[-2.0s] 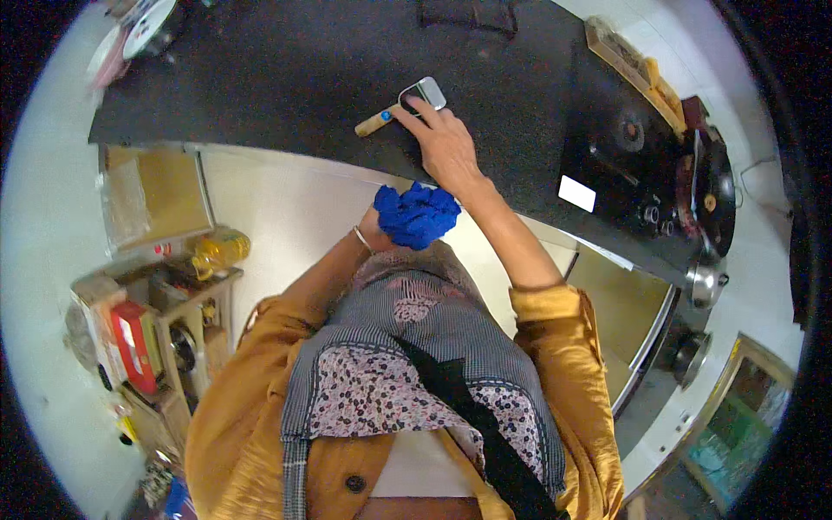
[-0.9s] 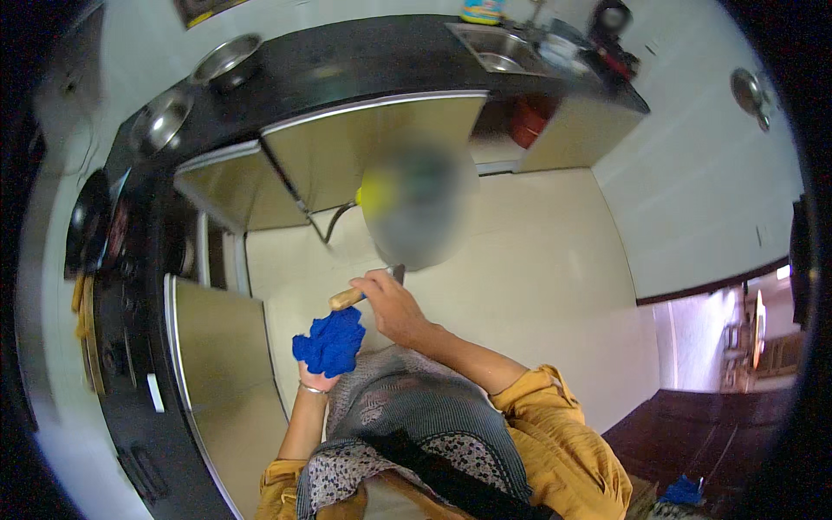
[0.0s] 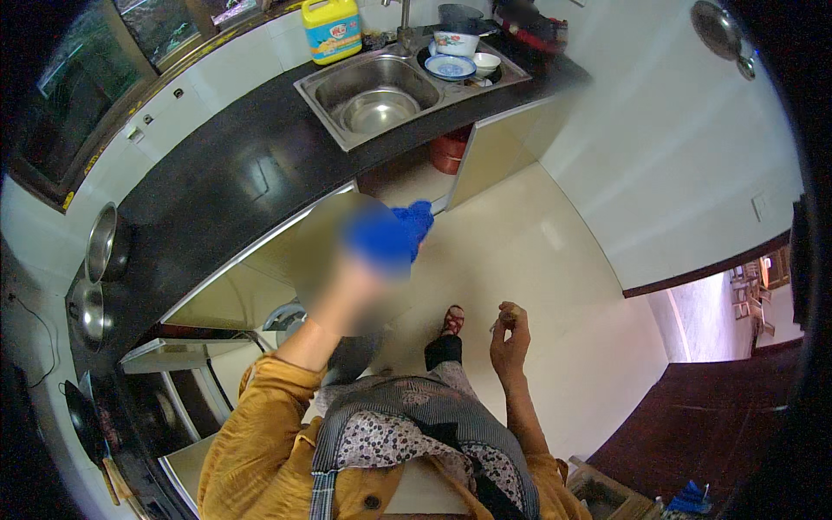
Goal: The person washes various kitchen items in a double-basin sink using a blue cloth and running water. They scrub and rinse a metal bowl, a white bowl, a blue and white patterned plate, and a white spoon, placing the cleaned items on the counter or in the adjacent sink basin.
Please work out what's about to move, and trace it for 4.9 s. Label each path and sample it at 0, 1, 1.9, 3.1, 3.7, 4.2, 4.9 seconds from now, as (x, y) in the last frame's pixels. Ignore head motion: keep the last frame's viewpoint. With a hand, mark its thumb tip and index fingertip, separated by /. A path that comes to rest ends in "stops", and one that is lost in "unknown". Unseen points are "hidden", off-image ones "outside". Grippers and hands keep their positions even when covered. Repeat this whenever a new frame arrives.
blue cloth: (389, 234) (378, 103) (379, 141) (387, 140) (387, 123) (392, 143) (390, 124)
wooden-handled metal peeler: (504, 318) (456, 80) (406, 111) (397, 107) (399, 102) (398, 113) (399, 99)
left hand: (399, 226)/(416, 216) (387, 95)/(394, 103) (371, 143)/(353, 145) (377, 126)/(374, 137) (381, 112)/(382, 117) (381, 139)/(374, 142) (383, 112)/(384, 113)
right hand: (505, 319)/(505, 311) (463, 74)/(463, 78) (400, 112)/(403, 115) (398, 99)/(397, 106) (400, 95)/(398, 102) (398, 108)/(399, 110) (400, 89)/(398, 97)

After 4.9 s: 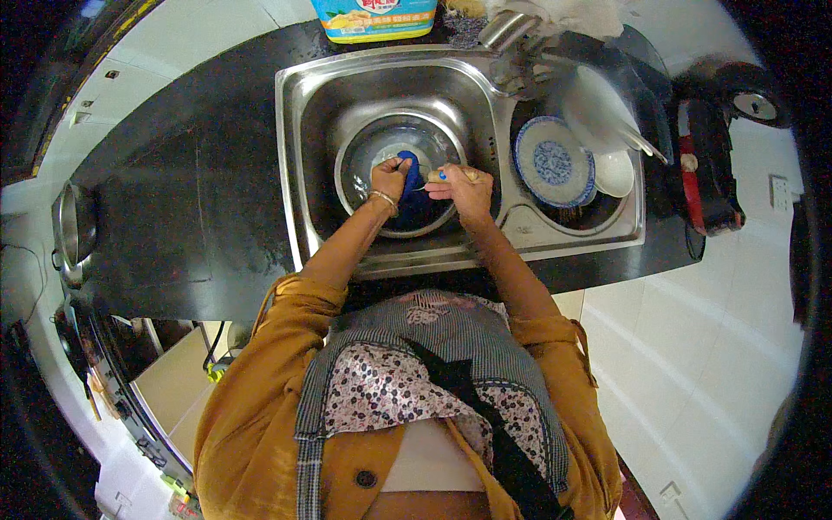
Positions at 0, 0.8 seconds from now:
wooden-handled metal peeler: (437, 178) (474, 153)
left hand: (412, 162)/(412, 163) (391, 199)/(385, 177)
right hand: (447, 164)/(440, 169) (513, 166)/(498, 157)

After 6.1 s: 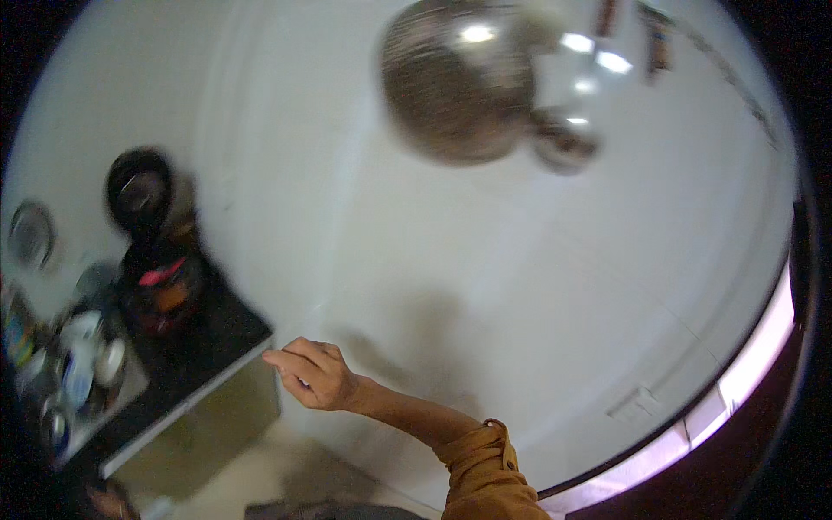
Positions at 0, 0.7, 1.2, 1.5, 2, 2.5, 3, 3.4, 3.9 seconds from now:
right hand: (289, 361)/(276, 349) (92, 475)/(90, 474) (51, 423)/(51, 424) (81, 451)/(79, 440) unknown

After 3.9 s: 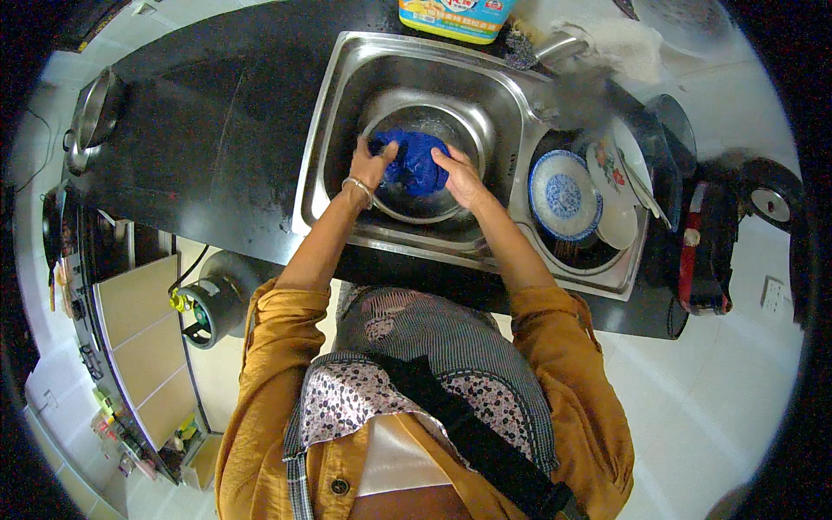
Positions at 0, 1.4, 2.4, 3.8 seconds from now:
blue cloth: (411, 160) (416, 156) (431, 167) (428, 152)
left hand: (387, 140)/(375, 139) (344, 143)/(345, 141) (361, 169)/(366, 161) (400, 148)/(410, 168)
right hand: (434, 149)/(425, 147) (490, 124)/(484, 128) (477, 126)/(481, 124) (450, 119)/(457, 116)

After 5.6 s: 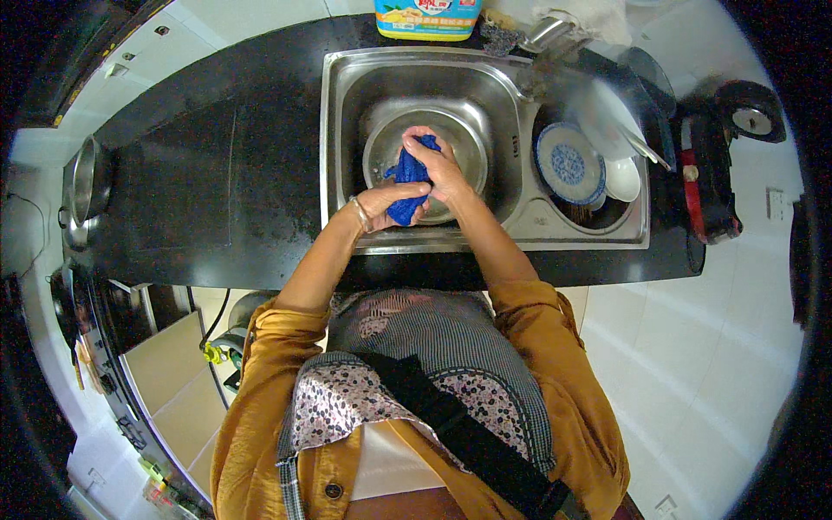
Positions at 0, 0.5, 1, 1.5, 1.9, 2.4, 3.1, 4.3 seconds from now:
blue cloth: (411, 178) (390, 170) (358, 174) (360, 179) (378, 177) (386, 175) (429, 155) (410, 160)
steel mixing bowl: (425, 162) (425, 162) (421, 164) (434, 116) (423, 152) (430, 162) stops
left hand: (422, 185)/(428, 191) (395, 192)/(389, 189) (375, 191)/(374, 192) (375, 192)/(374, 190) (392, 192)/(389, 189) (387, 175)/(384, 170) (413, 144)/(430, 150) (418, 178)/(400, 152)
right hand: (409, 141)/(407, 139) (429, 145)/(444, 147) (468, 157)/(468, 152) (482, 135)/(484, 99) (467, 167)/(471, 166) (559, 99)/(574, 78) (479, 133)/(475, 116) (486, 148)/(499, 138)

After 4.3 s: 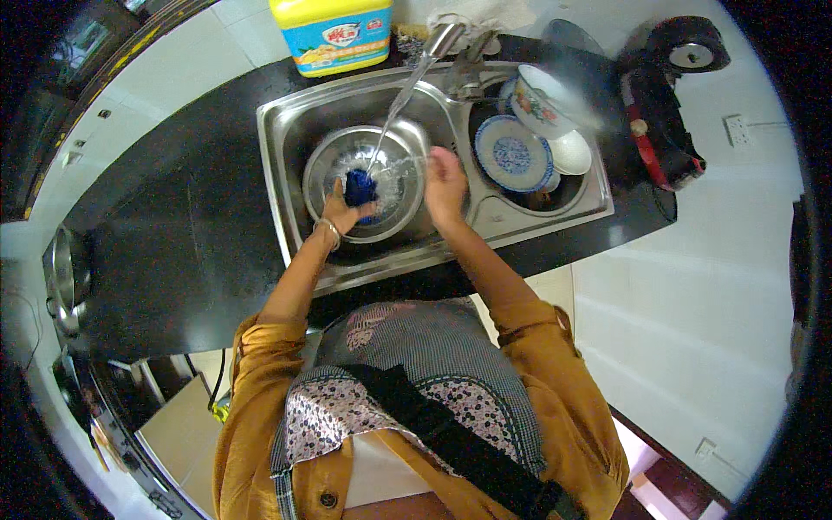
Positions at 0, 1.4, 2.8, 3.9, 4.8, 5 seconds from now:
blue cloth: (360, 191) (372, 218) stops
white floral enamel bowl: (551, 103) (480, 167) (353, 145) (389, 153) (388, 170) (406, 167)
white plastic spoon: hidden (500, 171) (389, 232) stops
long metal utensil: hidden (511, 155) (398, 228) stops
left hand: (372, 207)/(351, 185) (398, 209)/(403, 206) (332, 182)/(293, 151) (392, 114)/(389, 101) (391, 141)/(383, 151) (392, 148)/(385, 158)
right hand: (428, 163)/(439, 150) (509, 219)/(510, 212) (410, 168)/(414, 155) (401, 171)/(397, 169) (392, 144)/(406, 124) (399, 131)/(404, 128)

